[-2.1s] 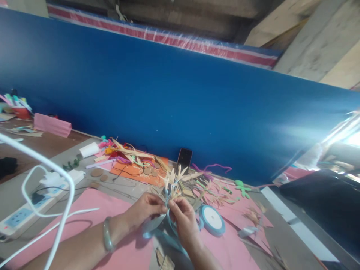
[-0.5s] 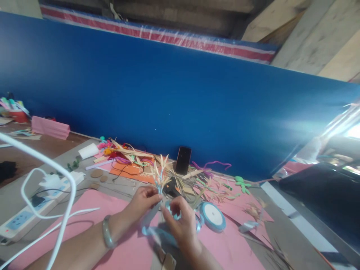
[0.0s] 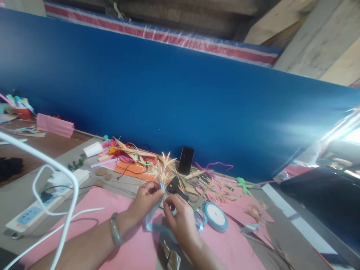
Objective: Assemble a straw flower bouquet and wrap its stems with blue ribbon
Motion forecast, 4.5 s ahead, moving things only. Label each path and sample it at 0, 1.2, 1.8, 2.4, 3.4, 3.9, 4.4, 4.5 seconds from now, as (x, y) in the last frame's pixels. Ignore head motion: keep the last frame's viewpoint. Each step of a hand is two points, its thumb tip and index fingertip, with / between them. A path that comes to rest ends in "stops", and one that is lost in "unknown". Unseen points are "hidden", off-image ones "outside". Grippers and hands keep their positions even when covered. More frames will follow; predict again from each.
light blue ribbon strand: (163, 229) (173, 234) (177, 228) (179, 226) (181, 229) (181, 228) (178, 228) (177, 228)
left hand: (164, 190)/(161, 193) (164, 191)/(158, 195) (167, 194)/(163, 198) (171, 199)/(168, 199) (171, 201)/(169, 201) (171, 197)/(166, 201) (168, 193)/(166, 194) (168, 192)/(166, 195)
right hand: (168, 202)/(167, 209) (167, 203)/(168, 197) (172, 202)/(168, 202) (175, 201)/(175, 207) (178, 203)/(177, 208) (171, 196)/(172, 202) (167, 192)/(169, 199) (166, 192)/(169, 200)

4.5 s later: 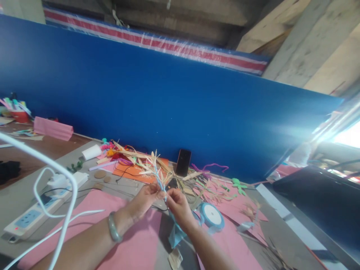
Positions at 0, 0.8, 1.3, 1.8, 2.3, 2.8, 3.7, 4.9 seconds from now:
straw flower bouquet: (159, 178) (159, 177) (156, 177) (161, 182) (156, 184) (159, 184) (161, 184) (166, 181)
light blue ribbon strand: (175, 227) (175, 223) (172, 220) (174, 219) (170, 226) stops
left hand: (166, 193)/(164, 195) (167, 190)/(163, 194) (168, 190)/(161, 194) (169, 198)/(165, 195) (167, 193)/(163, 194) (170, 194)/(166, 200) (169, 199)/(165, 199) (166, 197)/(168, 201)
right hand: (164, 192)/(167, 200) (168, 195)/(167, 199) (166, 196)/(165, 201) (171, 197)/(170, 202) (169, 200)/(168, 204) (167, 200)/(169, 205) (167, 199)/(168, 205) (170, 197)/(170, 203)

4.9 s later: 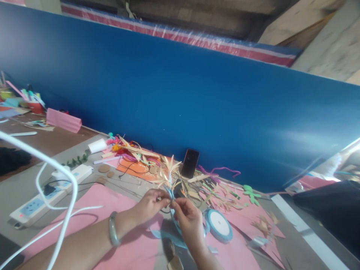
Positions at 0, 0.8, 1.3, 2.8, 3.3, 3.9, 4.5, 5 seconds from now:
straw flower bouquet: (170, 182) (171, 184) (172, 186) (170, 184) (166, 186) (163, 188) (165, 186) (167, 186)
light blue ribbon strand: (175, 232) (172, 235) (172, 236) (172, 233) (169, 233) (168, 233) (165, 230) (166, 231)
left hand: (169, 200)/(171, 205) (172, 200)/(171, 204) (174, 201)/(171, 204) (168, 201)/(171, 202) (171, 202)/(169, 206) (174, 202)/(163, 215) (171, 197)/(165, 206) (172, 199)/(165, 207)
right hand: (173, 201)/(173, 206) (172, 204)/(172, 209) (172, 203)/(172, 210) (174, 203)/(174, 207) (175, 208)/(172, 209) (175, 210)/(174, 214) (172, 206)/(171, 207) (172, 202)/(171, 211)

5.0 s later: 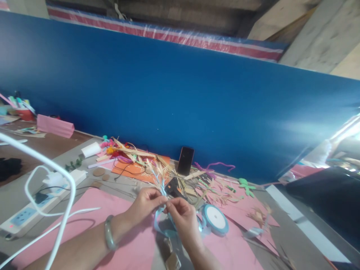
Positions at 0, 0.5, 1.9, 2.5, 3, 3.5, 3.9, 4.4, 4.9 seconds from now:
light blue ribbon strand: (161, 229) (160, 233) (160, 232) (159, 233) (169, 225) (168, 225) (168, 226) (166, 226) (167, 221)
right hand: (167, 200)/(166, 209) (168, 208)/(166, 211) (165, 202)/(165, 209) (167, 209)/(166, 217) (168, 206)/(166, 212) (165, 201)/(164, 209) (166, 201)/(166, 209) (168, 203)/(168, 211) (168, 211)/(165, 210)

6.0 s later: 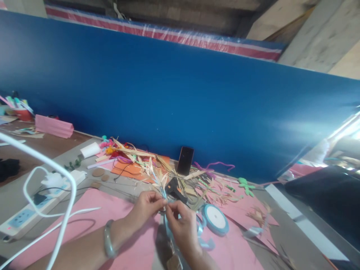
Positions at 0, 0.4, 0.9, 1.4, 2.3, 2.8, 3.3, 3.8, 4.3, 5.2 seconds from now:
straw flower bouquet: (161, 186) (160, 186) (164, 180) (165, 183) (170, 184) (175, 189) (171, 190) (174, 188) (175, 191) (175, 187)
light blue ribbon strand: (168, 227) (164, 223) (165, 226) (165, 226) (175, 235) stops
left hand: (168, 199)/(163, 207) (168, 199)/(163, 206) (166, 198)/(162, 206) (168, 202)/(165, 213) (171, 207)/(164, 216) (172, 214)/(163, 217) (170, 216)/(164, 220) (173, 215)/(166, 221) (173, 221)/(167, 221) (175, 220)/(168, 225)
right hand: (167, 204)/(167, 214) (168, 209)/(165, 209) (167, 200)/(166, 210) (171, 208)/(169, 213) (171, 204)/(168, 204) (171, 209)/(172, 213) (166, 205)/(172, 213) (168, 204)/(175, 211) (170, 210)/(173, 214) (172, 209)/(178, 215)

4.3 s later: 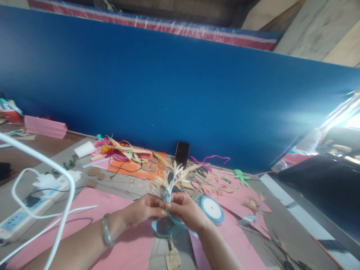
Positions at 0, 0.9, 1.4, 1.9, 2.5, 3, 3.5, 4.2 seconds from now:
straw flower bouquet: (170, 185) (171, 182) (169, 183) (171, 185) (172, 184) (172, 185) (167, 180) (165, 180)
light blue ribbon strand: (170, 229) (171, 228) (173, 228) (173, 226) (173, 228) (174, 226) (172, 223) (173, 221)
right hand: (166, 204)/(169, 208) (169, 203)/(175, 208) (167, 208)/(171, 211) (168, 203)/(174, 207) (164, 203)/(164, 203) (162, 203)/(170, 209) (160, 200)/(169, 207) (165, 194)/(169, 196)

